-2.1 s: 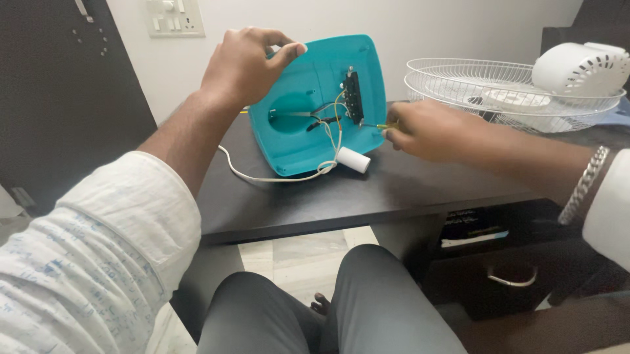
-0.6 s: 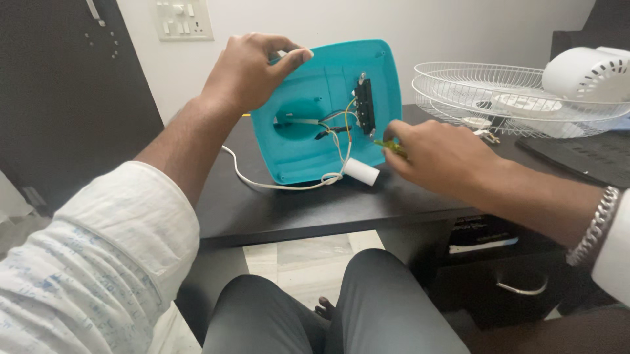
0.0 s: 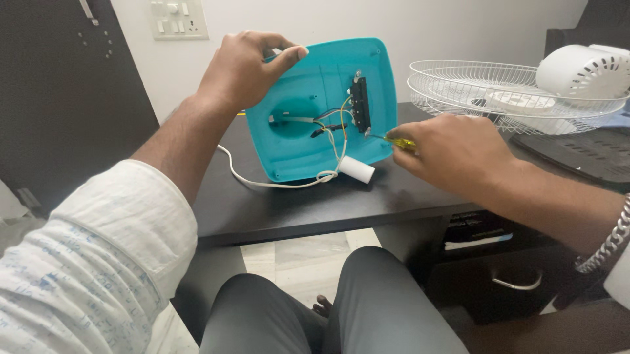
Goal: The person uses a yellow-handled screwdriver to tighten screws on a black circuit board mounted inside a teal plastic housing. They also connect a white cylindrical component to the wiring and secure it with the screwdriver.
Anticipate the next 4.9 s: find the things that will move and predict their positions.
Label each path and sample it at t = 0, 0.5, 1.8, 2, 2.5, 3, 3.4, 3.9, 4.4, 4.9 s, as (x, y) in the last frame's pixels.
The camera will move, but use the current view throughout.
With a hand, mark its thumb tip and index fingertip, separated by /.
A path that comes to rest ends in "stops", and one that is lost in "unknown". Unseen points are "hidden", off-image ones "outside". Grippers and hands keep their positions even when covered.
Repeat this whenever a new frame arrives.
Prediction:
teal plastic fan base housing: (323, 110) (322, 110) (321, 109) (319, 109) (316, 107) (316, 108) (315, 109) (312, 108) (314, 105) (305, 108)
yellow-handled screwdriver: (401, 143) (400, 143) (384, 136) (383, 135) (380, 130) (377, 132) (376, 131) (383, 133) (448, 122) (450, 142)
left hand: (304, 53)/(291, 49) (304, 53)/(290, 51) (302, 53)/(290, 49) (302, 53)/(291, 48) (299, 51)/(287, 46) (301, 51)/(289, 45) (299, 53)/(287, 48) (297, 53)/(284, 46) (294, 49)/(286, 44) (280, 55)/(274, 47)
right hand: (395, 156)/(397, 137) (393, 155)/(392, 136) (391, 142)/(403, 144) (391, 140)/(387, 136) (387, 131)/(394, 135) (380, 135)/(399, 137) (382, 131)/(388, 141) (384, 126)/(382, 141) (446, 112)/(427, 125) (448, 153)/(452, 136)

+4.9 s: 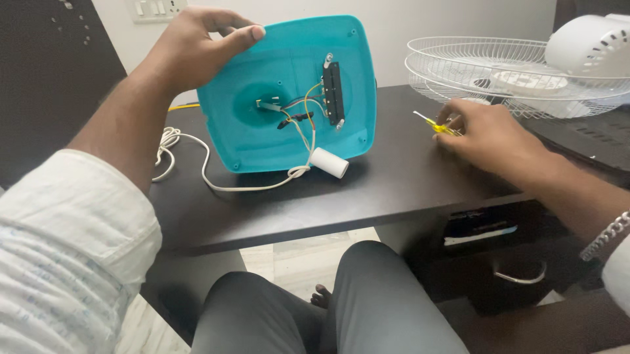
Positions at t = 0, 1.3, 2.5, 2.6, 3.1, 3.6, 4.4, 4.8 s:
yellow-handled screwdriver: (440, 128) (423, 144) stops
white cylindrical capacitor: (329, 163) (329, 163) (329, 163) (329, 163) (299, 168) (315, 160) (303, 154) (303, 95)
white power cord with plug: (207, 179) (207, 179) (120, 163) (118, 162) (97, 163) (107, 157) (120, 151) (105, 158)
right hand: (440, 139)/(444, 121) (578, 156)/(561, 149) (337, 125)/(341, 118) (327, 124)/(326, 117) (321, 135)/(349, 133) (313, 177)/(329, 150) (308, 160)/(318, 146) (321, 80)/(329, 88)

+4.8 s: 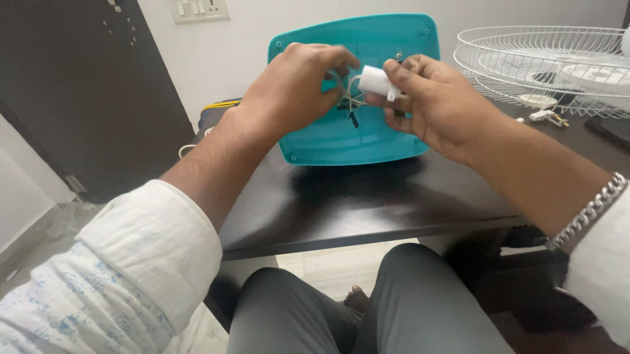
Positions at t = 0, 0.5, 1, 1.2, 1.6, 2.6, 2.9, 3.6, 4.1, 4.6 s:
white cylindrical capacitor: (378, 83) (355, 81) (349, 90) (339, 93) (330, 85) (328, 79) stops
left hand: (339, 88)/(355, 60) (361, 100)/(358, 57) (352, 109)/(345, 70) (347, 104)/(337, 74) (344, 95)/(345, 66) (334, 76)/(328, 43) (333, 76)/(326, 51) (338, 76)/(334, 67) (338, 73)/(326, 52) (339, 74)/(323, 51)
right hand: (392, 65)/(398, 74) (369, 84)/(389, 71) (365, 83)/(389, 65) (358, 82)/(382, 70) (352, 79)/(376, 69) (439, 39)/(427, 49) (375, 79)/(368, 69) (359, 110)/(355, 97) (361, 105)/(357, 88) (355, 71)/(363, 62)

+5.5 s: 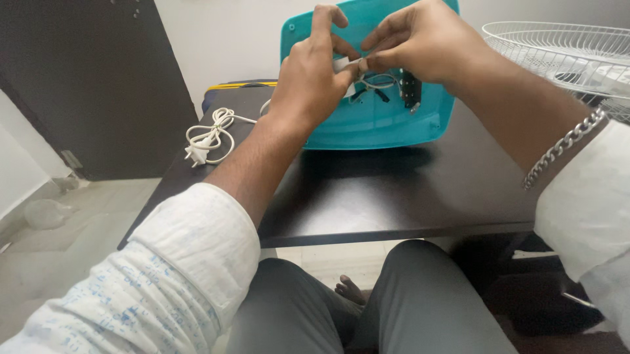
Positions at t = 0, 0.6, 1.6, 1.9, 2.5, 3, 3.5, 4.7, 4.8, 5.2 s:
left hand: (358, 62)/(340, 21) (356, 63)/(352, 9) (348, 63)/(344, 4) (343, 60)/(342, 7) (350, 63)/(347, 6) (353, 64)/(353, 3) (356, 61)/(351, 9) (358, 64)/(356, 42) (360, 66)/(357, 49) (357, 62)/(356, 51)

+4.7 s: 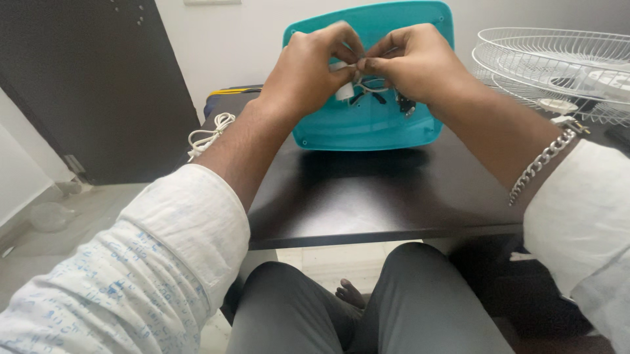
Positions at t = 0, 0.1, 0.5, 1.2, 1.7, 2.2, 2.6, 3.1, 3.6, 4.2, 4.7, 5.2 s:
left hand: (358, 70)/(356, 49) (360, 72)/(358, 55) (357, 68)/(356, 58) (360, 67)/(358, 57) (358, 71)/(356, 63) (362, 70)/(358, 62) (358, 67)/(350, 67) (358, 70)/(354, 65) (361, 69)/(357, 58) (357, 67)/(356, 61) (360, 68)/(353, 61) (357, 72)/(349, 45)
right hand: (364, 67)/(369, 59) (364, 68)/(369, 59) (369, 63)/(376, 53) (437, 71)/(462, 59) (434, 94)/(432, 94) stops

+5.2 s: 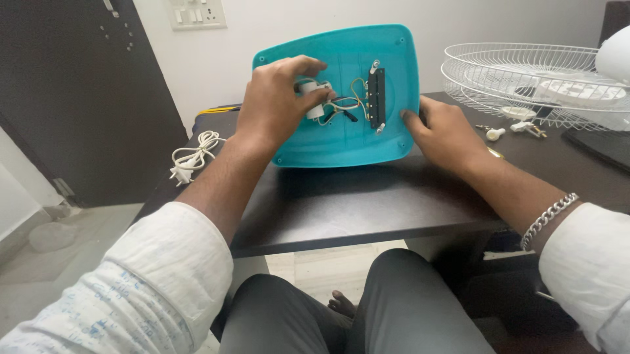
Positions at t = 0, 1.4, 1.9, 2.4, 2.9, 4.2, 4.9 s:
teal plastic fan base housing: (338, 97) (347, 94) (346, 97) (347, 96) (347, 95) (348, 98) (349, 105)
yellow-handled screwdriver: (494, 152) (484, 84) (374, 92) (368, 98) (368, 100) (347, 92) (330, 83)
white cylindrical capacitor: (312, 101) (319, 97) (321, 100) (323, 101) (324, 100) (323, 101) (320, 112)
left hand: (332, 92)/(322, 67) (322, 125)/(320, 78) (328, 130)/(330, 84) (330, 130)/(327, 85) (330, 129)/(327, 86) (327, 129)/(325, 85) (323, 139)/(321, 95)
right hand: (404, 111)/(404, 109) (489, 98)/(493, 93) (361, 96)/(367, 75) (352, 106)/(359, 90) (353, 106)/(354, 91) (345, 104)/(338, 76) (353, 111)/(332, 93)

